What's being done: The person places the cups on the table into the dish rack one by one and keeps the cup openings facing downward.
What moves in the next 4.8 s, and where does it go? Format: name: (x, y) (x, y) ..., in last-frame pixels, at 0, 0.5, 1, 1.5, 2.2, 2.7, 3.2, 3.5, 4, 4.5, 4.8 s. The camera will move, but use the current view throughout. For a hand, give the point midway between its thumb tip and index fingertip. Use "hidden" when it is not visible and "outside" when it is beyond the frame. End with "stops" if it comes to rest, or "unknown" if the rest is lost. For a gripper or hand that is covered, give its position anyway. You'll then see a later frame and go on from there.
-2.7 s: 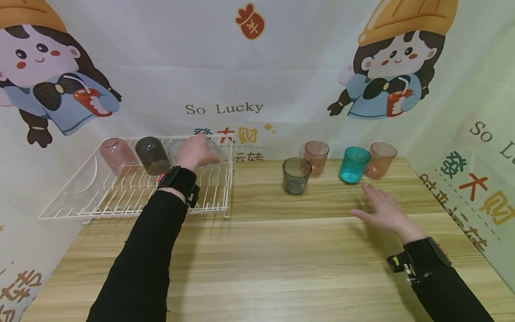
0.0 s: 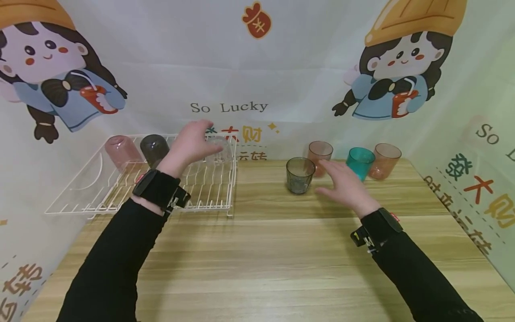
smoky gray cup: (300, 175) (300, 175) (300, 175) (300, 175) (298, 176) (299, 180) (304, 180) (304, 177) (301, 169) (298, 162) (296, 160)
left hand: (215, 138) (225, 150) (230, 162) (233, 172) (234, 179) (235, 181) (242, 179) (246, 179) (251, 173) (255, 168) (256, 166)
right hand: (308, 174) (301, 175) (291, 175) (286, 178) (288, 182) (294, 185) (301, 184) (302, 181) (300, 176) (297, 172) (296, 171)

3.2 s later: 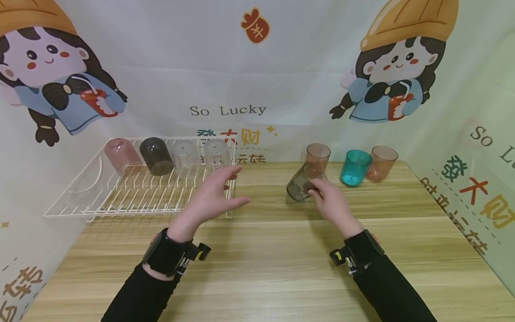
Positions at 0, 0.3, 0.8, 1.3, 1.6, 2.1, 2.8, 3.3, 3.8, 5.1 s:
smoky gray cup: (303, 182) (303, 178) (299, 170) (296, 163) (294, 162) (291, 159) (289, 162) (286, 165) (284, 167) (273, 168)
left hand: (241, 181) (245, 181) (249, 175) (253, 170) (255, 167) (259, 165) (267, 163) (268, 163) (268, 165) (258, 166)
right hand: (299, 185) (300, 183) (298, 178) (295, 173) (294, 172) (294, 171) (291, 172) (289, 174) (288, 177) (294, 178)

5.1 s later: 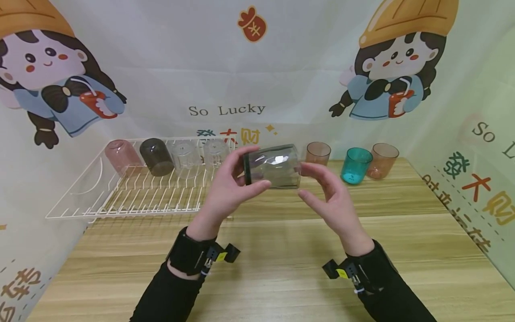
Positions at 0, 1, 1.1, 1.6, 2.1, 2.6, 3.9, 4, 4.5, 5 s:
smoky gray cup: (272, 167) (262, 175) (260, 174) (249, 175) (239, 178) (224, 177) (171, 180) (167, 180) (145, 181) (125, 181)
left hand: (257, 165) (248, 172) (246, 172) (236, 173) (227, 175) (215, 175) (164, 175) (161, 175) (139, 177) (124, 174)
right hand: (293, 177) (298, 180) (299, 180) (302, 181) (307, 184) (311, 186) (322, 200) (324, 201) (330, 206) (333, 206)

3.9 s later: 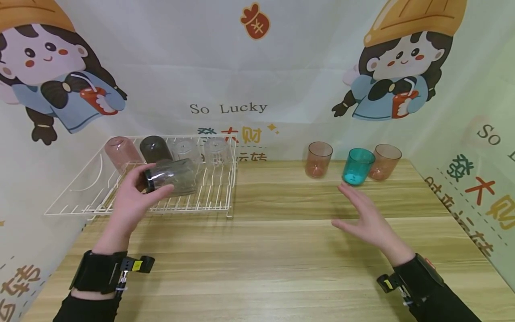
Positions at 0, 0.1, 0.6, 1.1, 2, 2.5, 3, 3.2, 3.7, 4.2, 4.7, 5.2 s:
smoky gray cup: (171, 178) (167, 178) (145, 179) (125, 178) (108, 184) (104, 186) (102, 188) (101, 188) (99, 189) (98, 189) stops
left hand: (164, 174) (161, 174) (139, 175) (123, 172) (105, 169) (104, 173) (106, 181) (106, 183) (106, 185) (99, 181) (96, 180) (98, 176)
right hand: (324, 201) (325, 202) (331, 207) (335, 207) (341, 205) (348, 191) (347, 187) (346, 187) (347, 183) (346, 178) (348, 175) (350, 173)

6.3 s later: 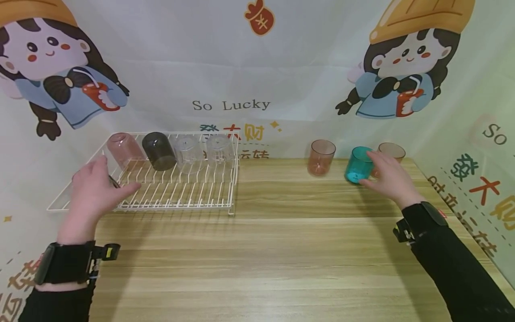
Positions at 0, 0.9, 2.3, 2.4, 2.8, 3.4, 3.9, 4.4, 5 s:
teal cup: (360, 165) (360, 165) (359, 166) (359, 166) (359, 167) (358, 170) (349, 170) (333, 170) (315, 171)
left hand: (127, 169) (159, 175) (202, 177) (204, 177) (214, 176) (224, 176) (229, 175) (232, 173) (240, 172)
right hand: (350, 167) (344, 165) (342, 166) (342, 166) (346, 167) (346, 170) (339, 172) (327, 172) (312, 174)

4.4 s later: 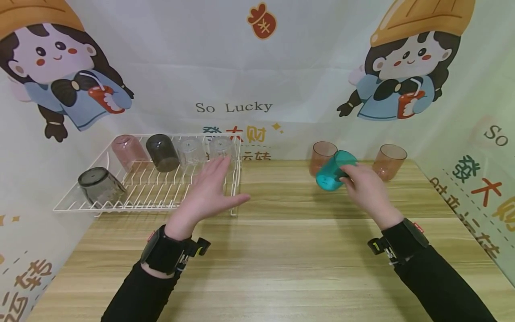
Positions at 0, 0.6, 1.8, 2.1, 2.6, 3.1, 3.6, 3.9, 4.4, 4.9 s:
teal cup: (335, 171) (316, 172) (300, 165) (297, 163) (288, 164) (285, 166) (282, 167) (279, 168) (270, 168) (257, 167)
left hand: (235, 174) (242, 173) (258, 170) (262, 168) (266, 166) (266, 164) (264, 165) (262, 166) (254, 167) (241, 166)
right hand: (328, 173) (313, 175) (303, 173) (304, 171) (298, 173) (294, 176) (292, 175) (292, 176) (296, 175) (298, 176)

